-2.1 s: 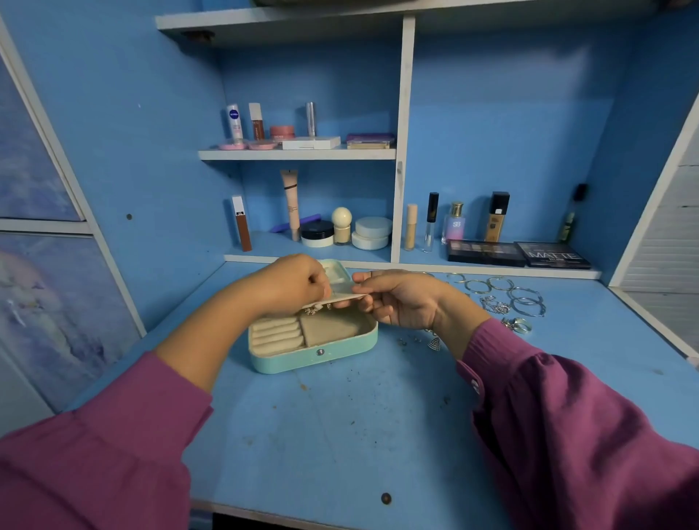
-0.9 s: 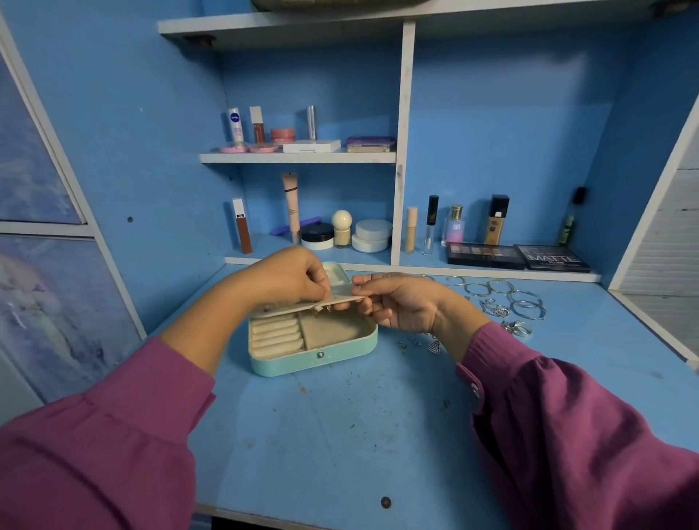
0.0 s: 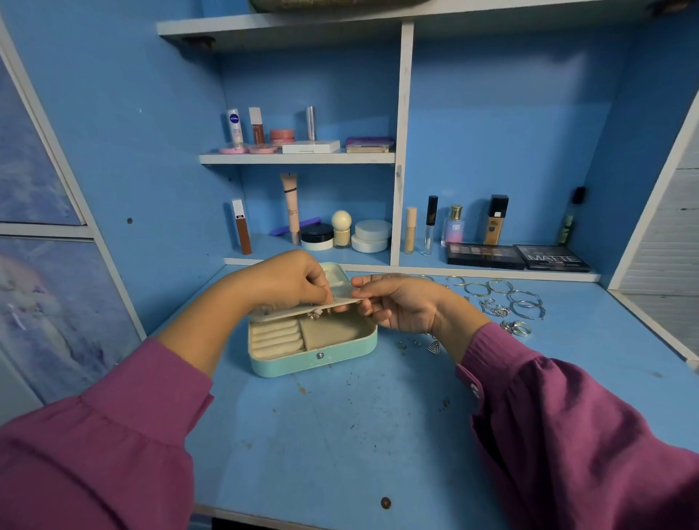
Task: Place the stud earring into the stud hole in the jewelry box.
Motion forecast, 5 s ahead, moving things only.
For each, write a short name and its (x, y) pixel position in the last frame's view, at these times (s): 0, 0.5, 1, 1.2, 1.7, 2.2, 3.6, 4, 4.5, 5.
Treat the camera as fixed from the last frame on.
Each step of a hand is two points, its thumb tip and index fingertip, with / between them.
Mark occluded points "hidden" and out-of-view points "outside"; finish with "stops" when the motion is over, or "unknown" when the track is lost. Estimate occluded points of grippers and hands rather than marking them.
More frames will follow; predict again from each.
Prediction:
mint green jewelry box with hinged earring panel: (312, 333) (313, 333) (312, 333) (312, 334) (312, 334) (310, 325) (307, 312) stops
green stone stud earring: hidden hidden hidden hidden hidden hidden (454, 339) (453, 338) (374, 274) (341, 249)
left hand: (333, 298)/(332, 301) (336, 285)/(335, 292) (337, 293)/(338, 301) (334, 291)/(337, 300) (334, 300)/(341, 305) (228, 282)/(251, 262) (261, 283)/(269, 277) stops
right hand: (353, 297)/(355, 283) (353, 297)/(352, 284) (353, 298)/(353, 284) (352, 299)/(352, 284) (352, 302)/(351, 285) (358, 287)/(345, 275) (426, 317)/(427, 318) (455, 339)/(444, 333) (379, 276)/(378, 279) (345, 246)/(339, 243)

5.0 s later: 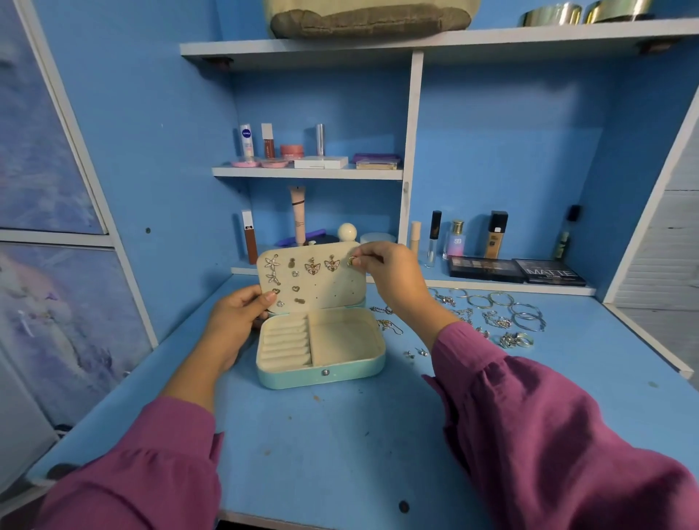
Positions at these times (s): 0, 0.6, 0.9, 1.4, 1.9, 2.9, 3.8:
mint green jewelry box with hinged earring panel: (318, 322) (318, 322) (318, 322) (319, 328) (320, 338) stops
left hand: (273, 294)/(281, 289) (273, 294)/(280, 286) (274, 294)/(280, 287) (272, 303)/(274, 305) (268, 303)/(277, 311) (400, 369)/(407, 364) (409, 361)/(410, 357)
right hand: (356, 258)/(350, 255) (357, 261)/(352, 257) (353, 252)/(362, 245) (362, 273)/(365, 268) (374, 310)/(369, 308) (381, 309)/(377, 300) (382, 308)/(377, 301)

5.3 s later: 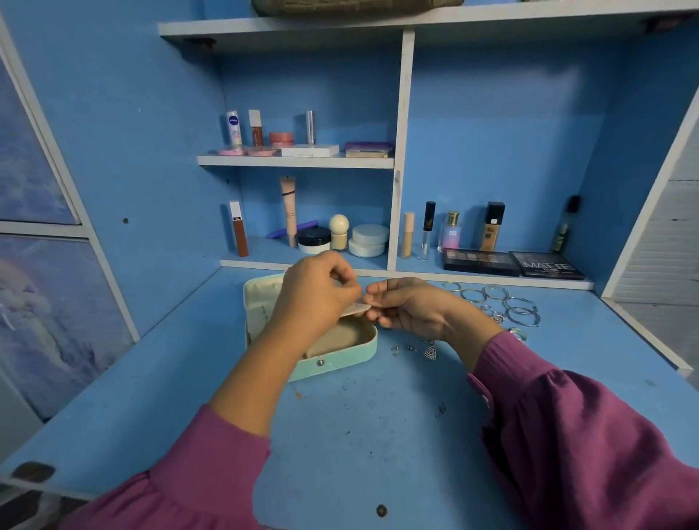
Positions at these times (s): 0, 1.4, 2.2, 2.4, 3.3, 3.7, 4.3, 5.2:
mint green jewelry box with hinged earring panel: (311, 339) (312, 338) (312, 337) (310, 332) (304, 317) stops
left hand: (353, 280)/(354, 281) (357, 295)/(366, 292) (354, 293)/(360, 280) (328, 274)/(324, 266) (259, 286)/(259, 278) stops
right hand: (364, 301)/(366, 293) (363, 303)/(360, 291) (365, 302)/(367, 289) (362, 286)/(360, 288) (360, 315)/(364, 318) (360, 321)/(363, 317) (428, 317)/(431, 321) (478, 353)/(467, 347)

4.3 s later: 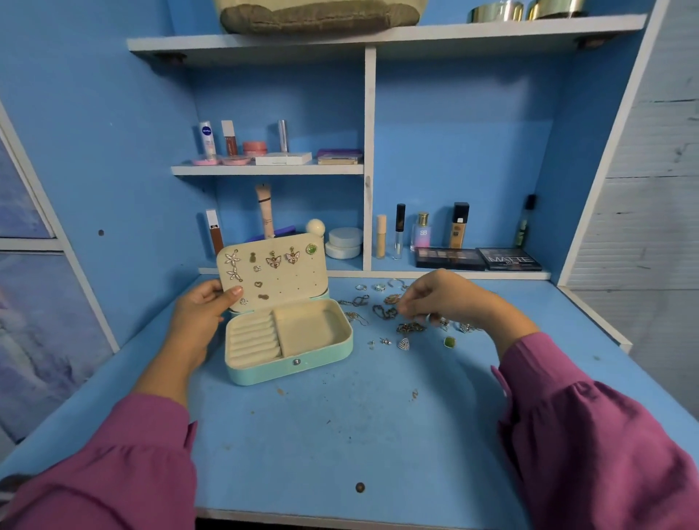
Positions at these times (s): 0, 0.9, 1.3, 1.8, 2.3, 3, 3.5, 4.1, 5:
green stone stud earring: (449, 342) (443, 343) (409, 310) (360, 301) (321, 269) (315, 264) stops
right hand: (400, 312)/(404, 315) (447, 342)/(437, 337) (417, 306)/(410, 306) (371, 295)/(364, 296) (329, 276)/(322, 271) (318, 269)/(319, 262) (319, 267)/(313, 260) (318, 266)/(316, 259) (315, 263)/(315, 265)

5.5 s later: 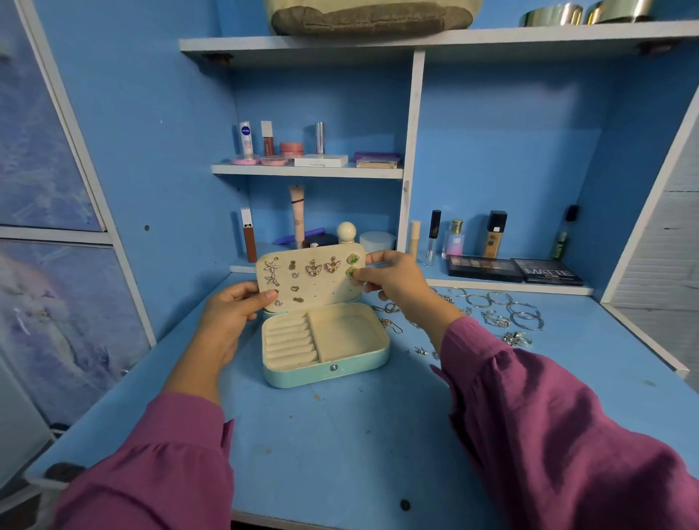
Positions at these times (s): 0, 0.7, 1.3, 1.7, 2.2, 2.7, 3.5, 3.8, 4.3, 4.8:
mint green jewelry box with hinged earring panel: (320, 320) (324, 332) (324, 335) (313, 330) (317, 332) (317, 333) (321, 338) (328, 342) stops
left hand: (275, 292)/(274, 284) (260, 314)/(272, 302) (300, 273)/(315, 269) (423, 333)/(431, 332) (427, 342)/(424, 347) (412, 361)/(408, 359) (384, 297)/(392, 294) (357, 284)/(362, 279) (359, 291)/(367, 285) (365, 291)/(373, 286)
right hand: (354, 273)/(362, 265) (374, 283)/(366, 289) (376, 305)/(379, 292) (383, 310)/(376, 296) (383, 308)/(377, 296) (381, 306)/(376, 296) (374, 305)/(371, 296) (376, 304)/(375, 293) stops

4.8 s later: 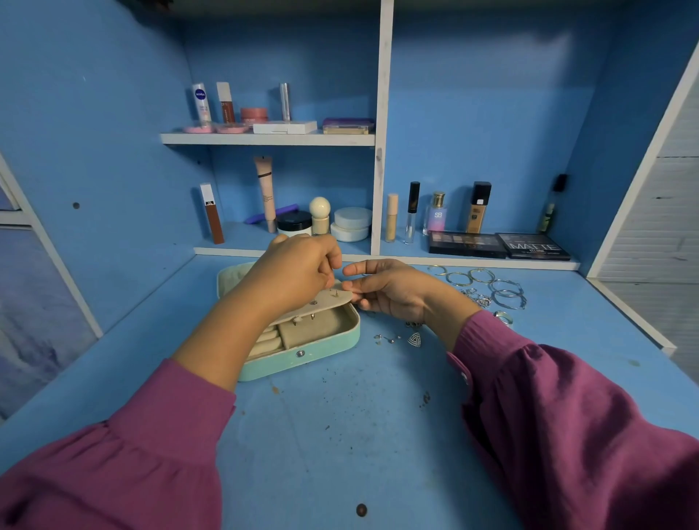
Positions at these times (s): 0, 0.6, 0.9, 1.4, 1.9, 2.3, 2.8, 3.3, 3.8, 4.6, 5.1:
mint green jewelry box with hinged earring panel: (292, 328) (292, 328) (292, 328) (291, 330) (285, 319) (285, 311) (287, 305) stops
tiny silver stud earring: (394, 339) (394, 339) (394, 339) (394, 339) (394, 339) (394, 339) (394, 339) (394, 339) (393, 337) (333, 258) (330, 258)
left hand: (331, 271)/(340, 266) (333, 269)/(341, 268) (329, 267)/(341, 264) (322, 276)/(332, 275) (209, 304)/(238, 289) (231, 291)/(233, 277) (244, 290)/(248, 276) stops
right hand: (345, 287)/(343, 273) (343, 289)/(333, 273) (343, 289)/(336, 274) (344, 288)/(338, 279) (337, 279)/(330, 270) (344, 262)/(335, 251) (385, 308)/(380, 305) (399, 335)/(396, 333) (395, 330)/(394, 330) (335, 259)/(333, 265) (330, 257)/(326, 263)

